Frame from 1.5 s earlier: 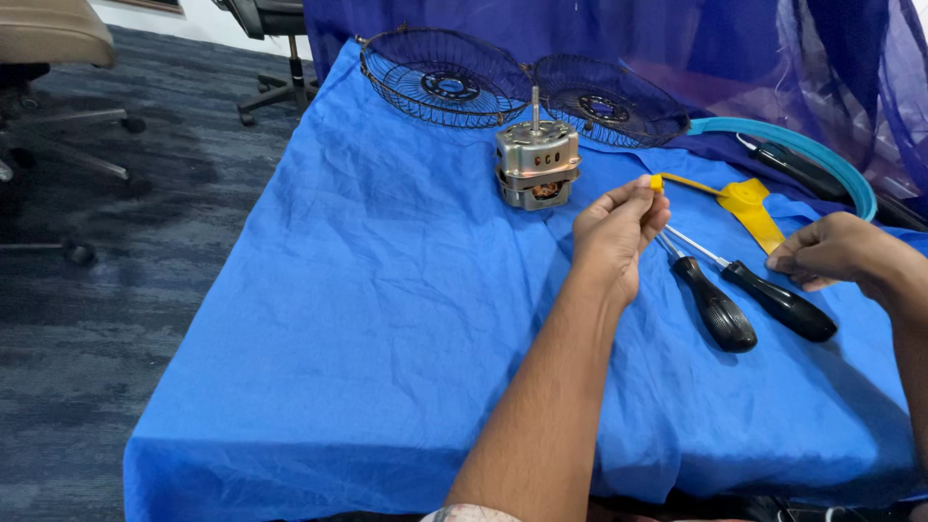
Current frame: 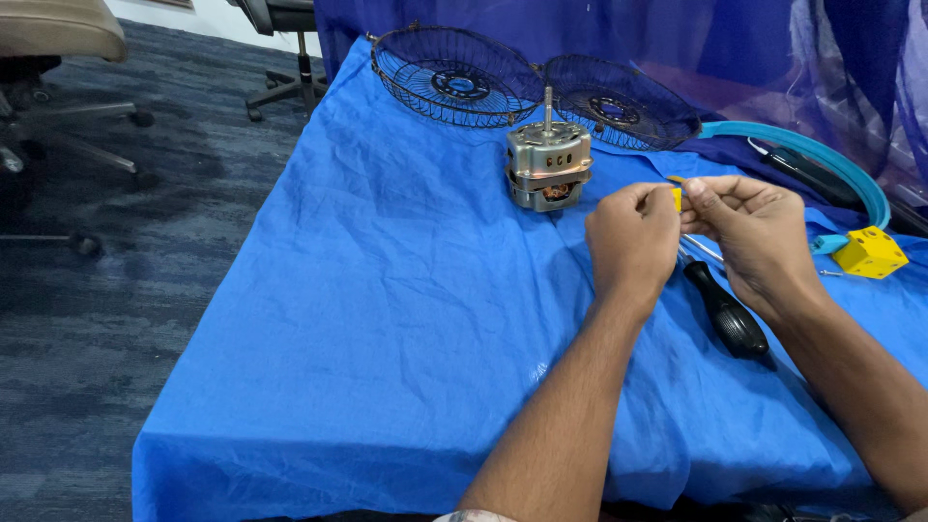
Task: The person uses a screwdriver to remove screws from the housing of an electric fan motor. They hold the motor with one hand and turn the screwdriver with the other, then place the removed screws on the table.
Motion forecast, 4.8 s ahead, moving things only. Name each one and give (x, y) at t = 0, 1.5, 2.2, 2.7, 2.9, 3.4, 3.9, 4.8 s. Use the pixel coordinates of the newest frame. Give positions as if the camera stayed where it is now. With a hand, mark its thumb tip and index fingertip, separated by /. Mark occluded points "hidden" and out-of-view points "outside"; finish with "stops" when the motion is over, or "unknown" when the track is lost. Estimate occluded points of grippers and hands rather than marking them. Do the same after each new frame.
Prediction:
small yellow plastic knob: (676, 199) (689, 185) (692, 195) (679, 206) (676, 207) (681, 206) (698, 200) (741, 228)
left hand: (665, 188)/(667, 194) (700, 192)/(687, 188) (685, 185)/(681, 188) (662, 183)/(657, 214) (666, 179)/(656, 218) (667, 194)/(659, 212) (654, 183)/(645, 217) (651, 201)/(639, 235)
right hand: (696, 185)/(686, 188) (703, 187)/(687, 196) (707, 180)/(693, 172) (679, 222)/(674, 192) (681, 223)/(676, 198) (686, 220)/(682, 198) (703, 209)/(699, 194) (790, 242)/(808, 242)

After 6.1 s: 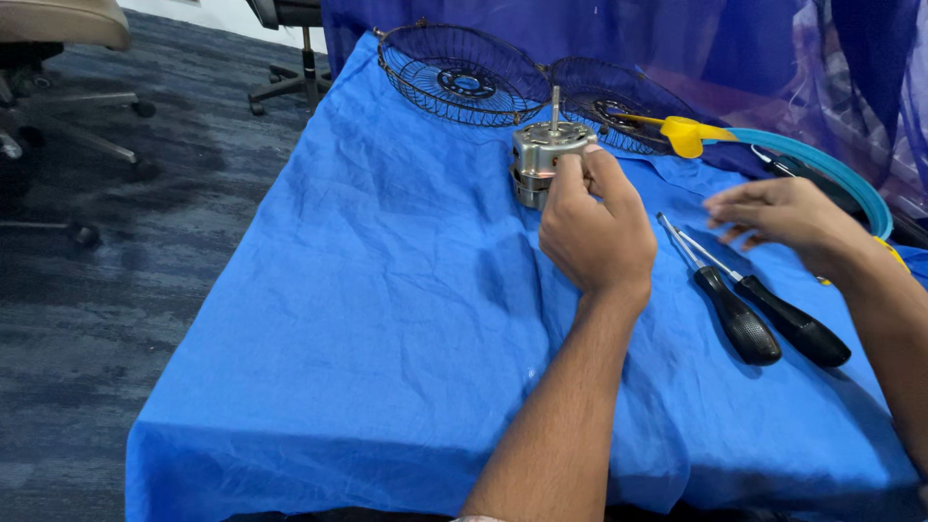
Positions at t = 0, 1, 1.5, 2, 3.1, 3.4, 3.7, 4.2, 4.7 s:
metal fan motor: (551, 160) (551, 160) (551, 160) (551, 160) (551, 160) (558, 150) (561, 152) (615, 160) (616, 171)
black-handled flathead screwdriver: (712, 286) (712, 286) (712, 286) (712, 286) (712, 286) (712, 286) (712, 286) (751, 233) (744, 234)
small silver screw: (855, 277) (855, 277) (855, 277) (851, 274) (776, 251) stops
left hand: (592, 145)/(598, 175) (595, 158)/(607, 188) (601, 158)/(614, 186) (593, 157)/(604, 189) (571, 133)/(529, 142) (565, 137)/(511, 177) (579, 125)/(523, 167) (640, 150)/(553, 154) (640, 169)/(585, 191)
right hand: (725, 211)/(717, 215) (793, 229)/(801, 233) (858, 301)/(856, 305) (853, 282)/(848, 278) (763, 217)/(765, 218) (733, 259)/(753, 267) (711, 323)/(744, 300) (759, 239)/(739, 247) (745, 247)/(730, 246)

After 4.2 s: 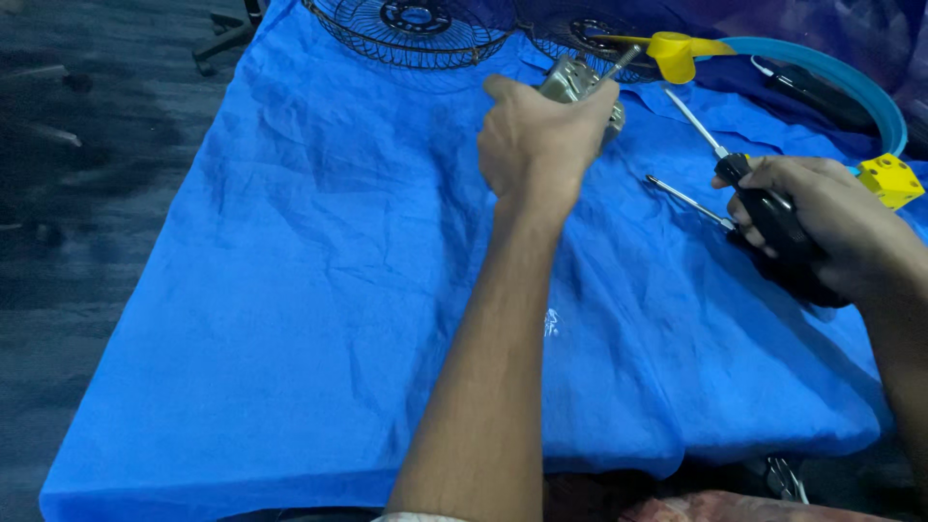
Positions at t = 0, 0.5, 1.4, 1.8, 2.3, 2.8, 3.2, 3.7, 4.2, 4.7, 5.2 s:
metal fan motor: (583, 101) (584, 115) (566, 119) (571, 115) (571, 105) (581, 106) (587, 108) (590, 104) (586, 104) (598, 106) (596, 106)
black-handled flathead screwdriver: (741, 175) (730, 182) (777, 199) (706, 147) stops
black-handled Phillips screwdriver: (741, 236) (741, 236) (741, 236) (741, 236) (755, 200) (733, 169) (726, 167) (725, 173) (724, 160) (723, 147) (725, 147)
left hand: (609, 87)/(513, 101) (610, 111)/(552, 142) (595, 132)/(532, 65) (590, 131)/(541, 89) (594, 115)/(538, 66) (600, 110)/(556, 66) (605, 116)/(565, 67) (605, 108)/(565, 64) (608, 108)/(564, 71) (614, 119)/(579, 61) (618, 119)/(577, 60)
right hand: (752, 177)/(729, 188) (735, 189)/(719, 188) (755, 217)/(770, 209) (776, 257)/(805, 248) (777, 247)/(778, 238) (786, 192)/(727, 202) (774, 170)/(736, 193) (776, 190)/(734, 214) (755, 198)/(743, 207) (743, 185)/(746, 174) (733, 207)/(746, 165)

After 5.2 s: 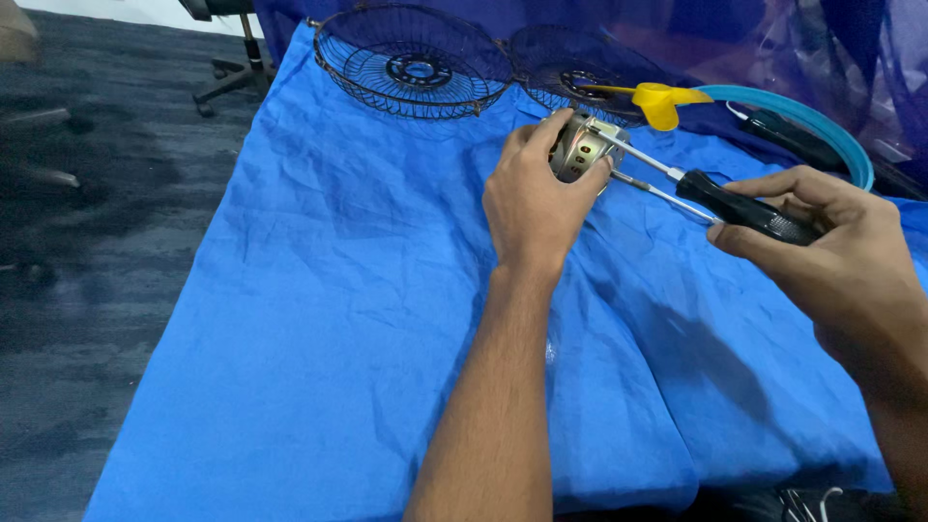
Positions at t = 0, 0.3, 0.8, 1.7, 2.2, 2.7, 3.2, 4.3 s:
metal fan motor: (584, 149) (582, 147) (586, 149) (595, 152) (600, 160) stops
black-handled Phillips screwdriver: (703, 190) (702, 192) (707, 187) (714, 203) (715, 218) (721, 216) (713, 221) (721, 218)
left hand: (605, 161)/(565, 108) (600, 151)/(557, 106) (605, 158)/(568, 109) (613, 170)/(583, 112) (621, 171)/(592, 116) (608, 183)/(598, 107) (627, 170)/(596, 111) (629, 165)/(594, 115)
right hand: (714, 241)/(724, 203) (717, 233)/(725, 207) (719, 224)/(729, 205) (747, 216)/(716, 217) (763, 219)/(722, 252) (772, 213)/(726, 239) (758, 224)/(713, 244) (779, 212)/(736, 233)

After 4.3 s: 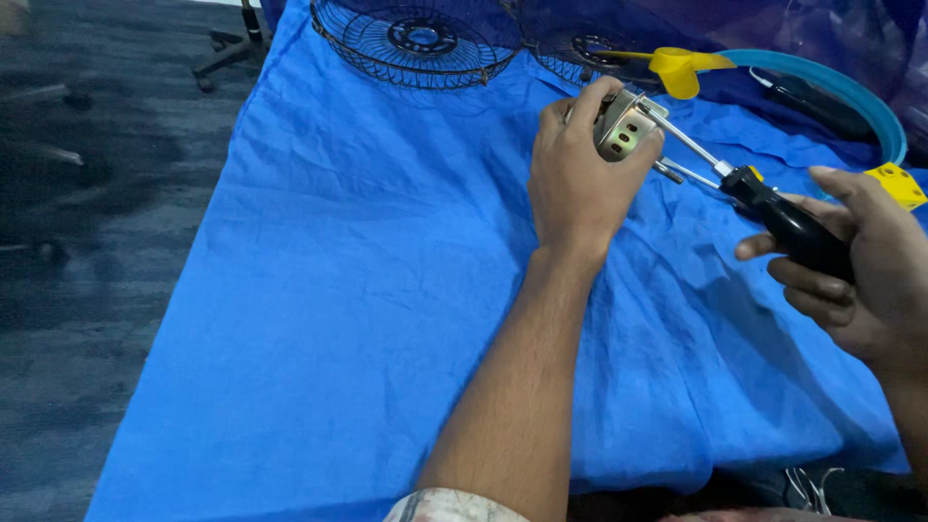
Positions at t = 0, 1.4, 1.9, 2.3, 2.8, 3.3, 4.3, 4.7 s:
left hand: (654, 134)/(617, 80) (652, 149)/(650, 115) (647, 152)/(643, 149) (641, 133)/(650, 136) (655, 123)/(650, 130) (627, 132)/(637, 134) (649, 151)/(622, 160) (653, 144)/(625, 159)
right hand: (814, 183)/(764, 206) (806, 200)/(784, 203) (814, 201)/(782, 199) (826, 182)/(770, 194) (835, 187)/(798, 210) (845, 190)/(813, 194) (843, 186)/(801, 185) (842, 188)/(808, 205)

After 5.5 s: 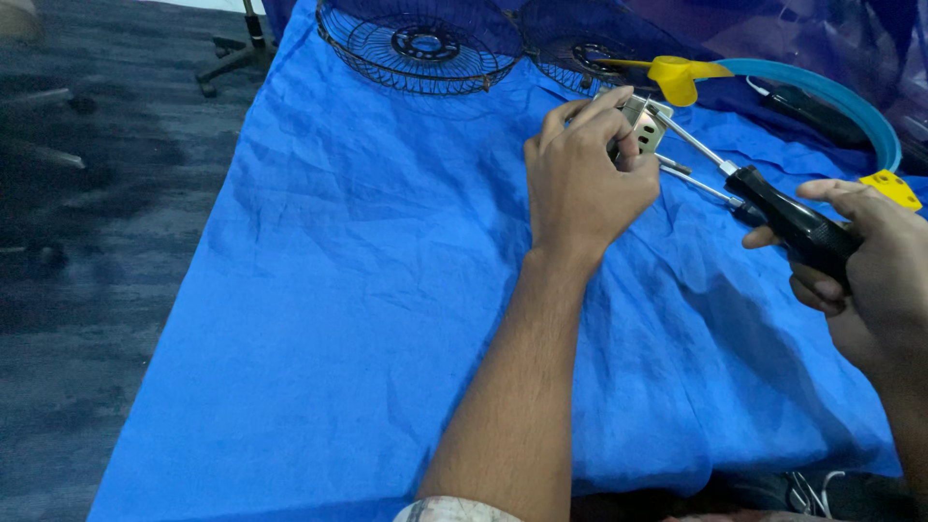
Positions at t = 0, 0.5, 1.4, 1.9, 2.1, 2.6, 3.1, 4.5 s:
metal fan motor: (638, 130) (639, 127) (637, 134) (630, 135) (629, 132) (625, 136) (623, 138) (615, 137)
left hand: (638, 156)/(626, 166) (641, 132)/(631, 161) (659, 157)/(620, 157) (640, 172)/(612, 79) (649, 164)/(607, 89) (658, 164)/(613, 96) (642, 158)/(612, 101) (642, 157)/(605, 103)
right hand: (841, 194)/(805, 187) (842, 189)/(811, 203) (829, 192)/(766, 214) (802, 210)/(758, 229) (795, 214)/(766, 245) (807, 201)/(758, 218) (797, 200)/(762, 199) (827, 185)/(788, 189)

